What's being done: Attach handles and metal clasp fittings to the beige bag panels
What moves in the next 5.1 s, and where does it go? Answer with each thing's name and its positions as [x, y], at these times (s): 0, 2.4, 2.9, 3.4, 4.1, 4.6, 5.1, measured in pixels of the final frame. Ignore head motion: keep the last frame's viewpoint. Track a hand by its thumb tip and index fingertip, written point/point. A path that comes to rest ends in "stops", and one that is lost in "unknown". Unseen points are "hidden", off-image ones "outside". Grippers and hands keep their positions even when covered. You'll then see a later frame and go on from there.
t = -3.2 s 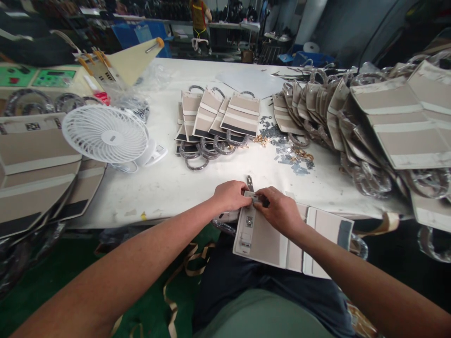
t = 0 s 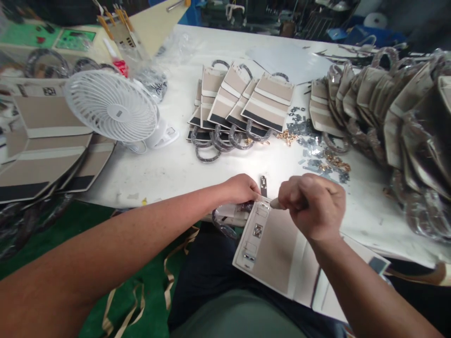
beige bag panel with handles: [307, 260] [37, 134] stops
beige and burgundy bag panel with handles: [268, 102] [264, 93] outside [198, 279] outside [226, 254] [225, 243]
slim metal hand tool: [282, 203] [283, 139] [330, 70] [352, 219] outside hidden hidden
right hand: [290, 181]/[288, 209] [276, 109]/[274, 115] outside outside/[252, 299] outside/[312, 316] [286, 284]/[278, 283] [287, 222]/[280, 212]

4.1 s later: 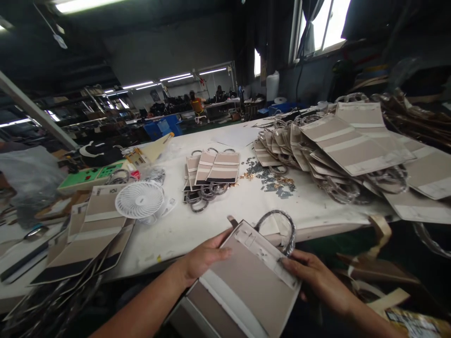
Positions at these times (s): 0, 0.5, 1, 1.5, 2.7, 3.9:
beige and burgundy bag panel with handles: [236, 296] [223, 265] [224, 263] [219, 266] stops
small metal backing plate: hidden hidden hidden hidden [283, 196] [253, 223]
left hand: [233, 255]/[243, 234] [241, 236]/[255, 220] [244, 231]/[247, 223] [246, 239]/[248, 224] stops
right hand: [282, 261]/[278, 274] [270, 271]/[272, 281] [262, 230]/[257, 226] [260, 230]/[254, 223] [285, 197]/[285, 197] [255, 224]/[255, 226]

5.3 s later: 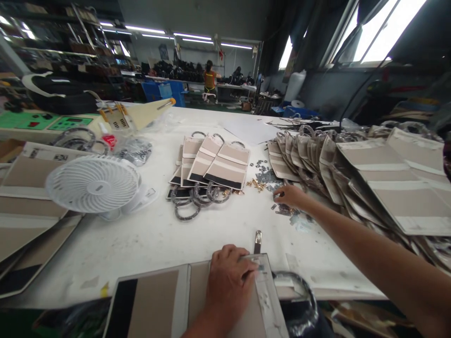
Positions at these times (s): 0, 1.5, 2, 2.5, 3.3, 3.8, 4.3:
beige and burgundy bag panel with handles: [194, 305] [203, 323] [205, 323] [204, 324] [206, 326] [210, 331] [209, 333]
slim metal hand tool: hidden hidden hidden hidden [283, 281] [279, 276] [259, 252]
small metal clasp washer: [276, 195] [272, 301] stops
left hand: [251, 273]/[259, 271] [262, 275]/[262, 272] [263, 276]/[262, 272] [262, 276]/[262, 273] [259, 270]/[258, 263] [262, 268]/[249, 270] [260, 267]/[250, 261]
right hand: [277, 201]/[274, 196] [279, 307]/[273, 309] [276, 303]/[272, 304] [280, 286]/[282, 288] [270, 274]/[276, 293] [274, 245]/[282, 270] [241, 252]/[254, 272]

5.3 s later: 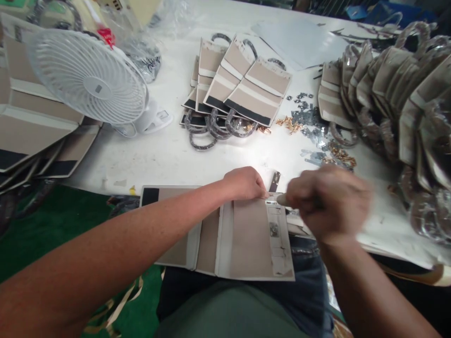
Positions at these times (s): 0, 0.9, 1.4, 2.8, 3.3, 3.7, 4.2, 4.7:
beige and burgundy bag panel with handles: [215, 233] [215, 236] [215, 237] [209, 227] [210, 231] [210, 232] outside hidden
slim metal hand tool: [289, 200] [303, 205] [300, 211] [288, 244] [281, 254] [312, 250] outside hidden
left hand: [267, 199]/[262, 198] [269, 205]/[267, 191] [262, 283]/[283, 245] [254, 274]/[275, 244] [254, 275]/[274, 243] [257, 279]/[276, 244] outside/[241, 293] unknown
right hand: [307, 174]/[305, 198] [293, 185]/[294, 206] [291, 185]/[297, 206] [272, 218]/[282, 243] [304, 226]/[304, 248] [310, 230]/[310, 251] outside/[385, 308] unknown

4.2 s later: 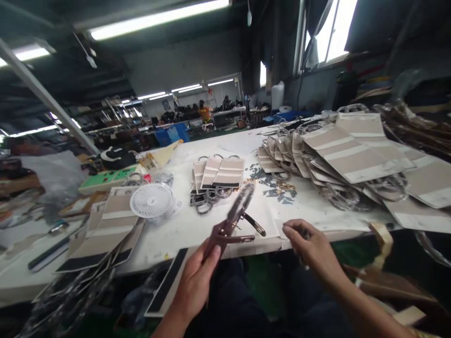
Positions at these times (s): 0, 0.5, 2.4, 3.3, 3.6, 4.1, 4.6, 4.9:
beige and burgundy bag panel with handles: [211, 253] [238, 272] [256, 243] [255, 241] [256, 244] [251, 255] [258, 263] [264, 261]
slim metal hand tool: [304, 239] [297, 240] [287, 232] hidden hidden hidden hidden hidden
left hand: [220, 247]/[224, 233] [204, 253]/[206, 230] [241, 228]/[237, 225] [242, 226]/[237, 224] [246, 232]/[240, 222] [255, 231]/[257, 234] [259, 243]/[261, 246] [263, 246]/[270, 246]
right hand: [284, 228]/[287, 232] [276, 197]/[264, 200] [264, 210]/[269, 218] [261, 220]/[254, 215] [264, 219]/[267, 222] [258, 225]/[264, 231] [260, 229]/[268, 238] [266, 231]/[277, 243]

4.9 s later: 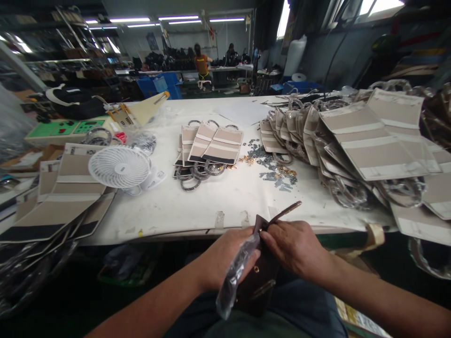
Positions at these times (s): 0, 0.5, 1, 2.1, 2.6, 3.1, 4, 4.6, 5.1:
beige and burgundy bag panel with handles: [255, 272] [245, 265] [243, 249] [244, 240] [237, 239] [276, 288] [276, 246] [281, 242] [283, 238]
slim metal hand tool: hidden hidden [289, 252] [284, 246] hidden hidden hidden hidden [257, 214]
left hand: [257, 254]/[265, 252] [257, 244]/[255, 247] [243, 217]/[246, 220] [226, 217]/[226, 218] [233, 217]/[227, 208] [225, 223]/[196, 170] [242, 249]/[246, 245] [243, 242]/[247, 243] [247, 235]/[249, 237]
right hand: [264, 235]/[273, 247] [267, 224]/[276, 247] [264, 213]/[275, 236] [262, 207]/[269, 221] [248, 228]/[254, 213] [308, 236]/[290, 207] [246, 214]/[246, 220] [244, 196]/[249, 197] [267, 200]/[268, 209]

